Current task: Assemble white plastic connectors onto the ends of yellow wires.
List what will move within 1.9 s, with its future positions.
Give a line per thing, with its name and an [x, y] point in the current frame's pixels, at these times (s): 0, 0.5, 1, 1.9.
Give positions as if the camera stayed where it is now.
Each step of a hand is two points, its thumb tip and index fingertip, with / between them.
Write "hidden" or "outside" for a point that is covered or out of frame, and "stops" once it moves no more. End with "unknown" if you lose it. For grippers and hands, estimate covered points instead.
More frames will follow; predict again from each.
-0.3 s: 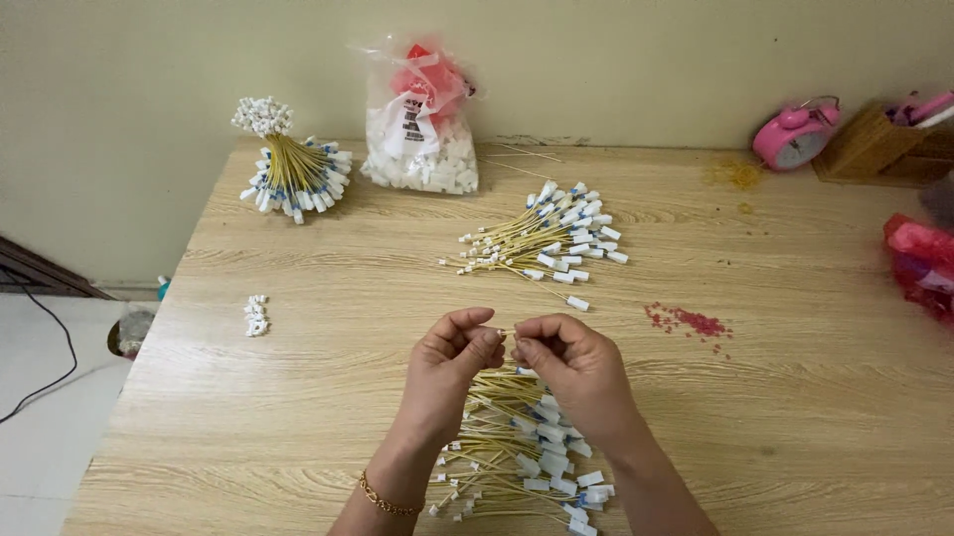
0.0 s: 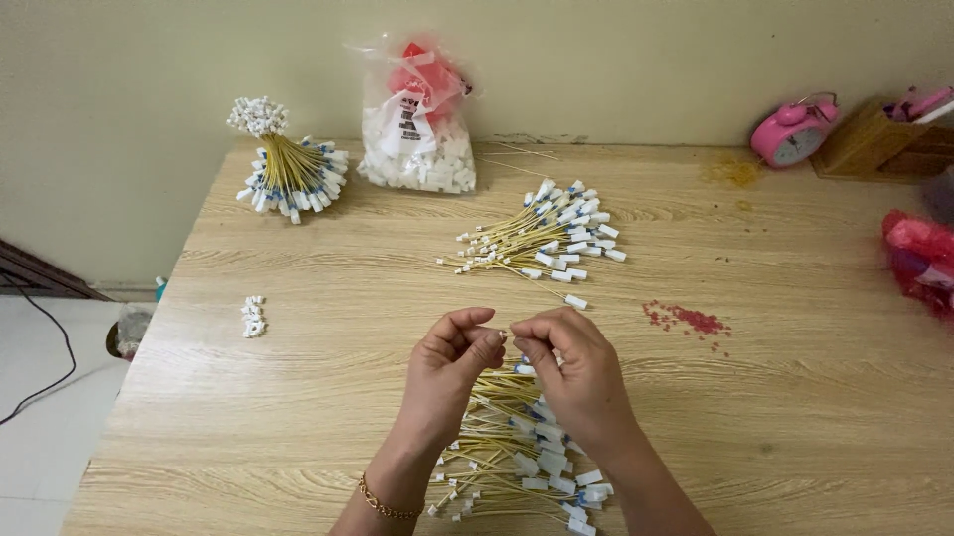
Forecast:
left hand: [493, 336]/[491, 317] [500, 346]/[500, 323] [492, 351]/[494, 328] [450, 340]/[450, 336]
right hand: [520, 339]/[516, 330] [516, 347]/[521, 339] [513, 354]/[512, 348] [664, 331]/[671, 323]

